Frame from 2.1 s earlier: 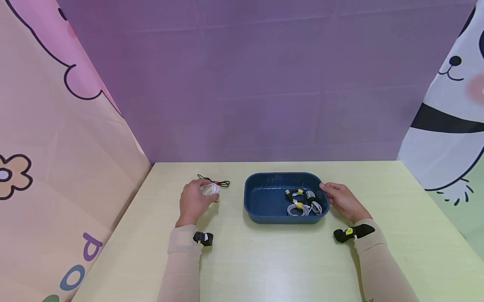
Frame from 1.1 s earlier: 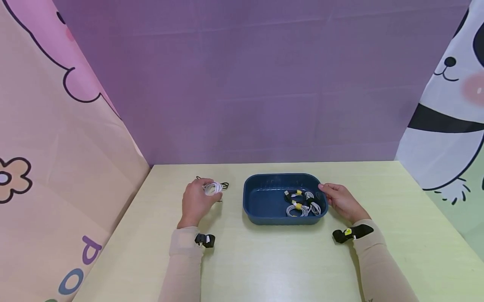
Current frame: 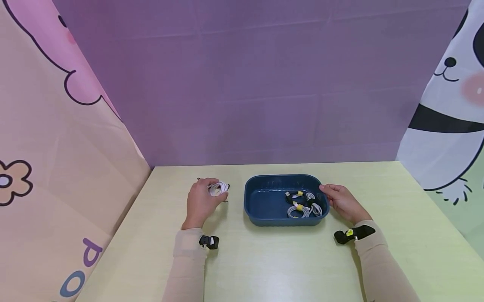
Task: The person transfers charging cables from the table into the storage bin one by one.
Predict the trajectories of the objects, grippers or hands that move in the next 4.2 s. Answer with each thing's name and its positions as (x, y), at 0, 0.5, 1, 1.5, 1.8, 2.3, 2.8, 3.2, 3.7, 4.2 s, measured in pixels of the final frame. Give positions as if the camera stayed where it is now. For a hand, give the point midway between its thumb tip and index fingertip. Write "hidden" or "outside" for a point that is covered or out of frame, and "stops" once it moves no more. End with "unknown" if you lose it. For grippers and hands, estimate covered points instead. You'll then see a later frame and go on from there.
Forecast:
coiled white charging cable: (219, 189) (221, 188) (224, 186) (226, 185) (228, 185) (232, 185) (238, 186) (245, 188) (249, 188) (253, 190)
left hand: (217, 187) (220, 186) (222, 184) (225, 182) (227, 182) (231, 182) (237, 183) (243, 185) (246, 186) (251, 187)

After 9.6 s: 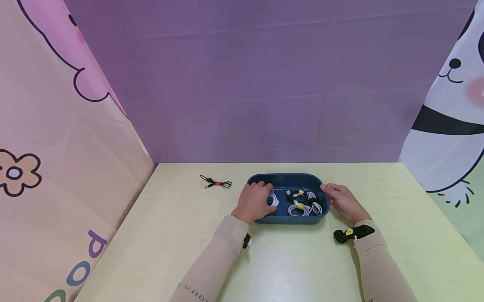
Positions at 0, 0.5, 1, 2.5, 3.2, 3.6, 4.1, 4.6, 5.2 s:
black cable with red tie: (216, 183) (216, 183) (216, 183) (216, 183) (223, 184) (223, 184) (223, 184) (222, 180) (220, 174)
left hand: (267, 199) (267, 204) (267, 204) (216, 180) (211, 184) (211, 184) (212, 184) (214, 181) (212, 175)

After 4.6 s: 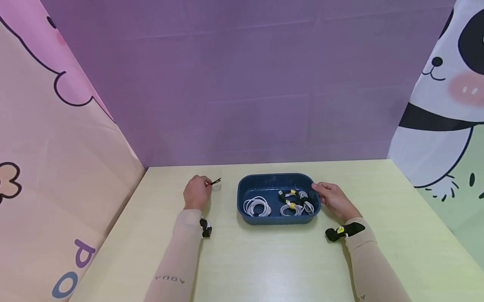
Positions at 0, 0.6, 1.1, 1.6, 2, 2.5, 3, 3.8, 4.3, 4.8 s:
black cable with red tie: (211, 183) (209, 176) (209, 175) (213, 173) (216, 173) (216, 172) (219, 171) (225, 171) (228, 171) (232, 172)
left hand: (205, 183) (203, 177) (204, 175) (207, 174) (210, 174) (212, 173) (214, 172) (220, 172) (222, 172) (226, 172)

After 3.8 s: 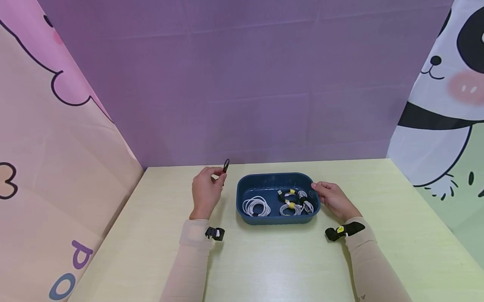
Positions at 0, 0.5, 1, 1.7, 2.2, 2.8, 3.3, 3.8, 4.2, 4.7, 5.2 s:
black cable with red tie: (224, 171) (227, 172) (231, 171) (235, 172) (237, 172) (240, 173) (243, 173) (246, 174) (249, 175) (251, 176) (254, 177)
left hand: (219, 172) (221, 172) (225, 172) (229, 172) (231, 173) (234, 174) (237, 174) (240, 175) (243, 176) (245, 177) (247, 179)

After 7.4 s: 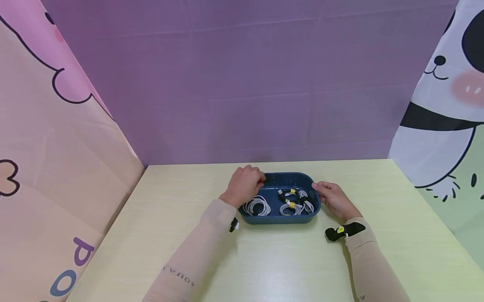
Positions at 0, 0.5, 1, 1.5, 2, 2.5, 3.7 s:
black cable with red tie: (265, 180) (267, 181) (269, 185) (269, 187) (269, 190) (270, 193) (262, 194)
left hand: (257, 182) (257, 185) (259, 188) (260, 189) (259, 190) (257, 192) (233, 178)

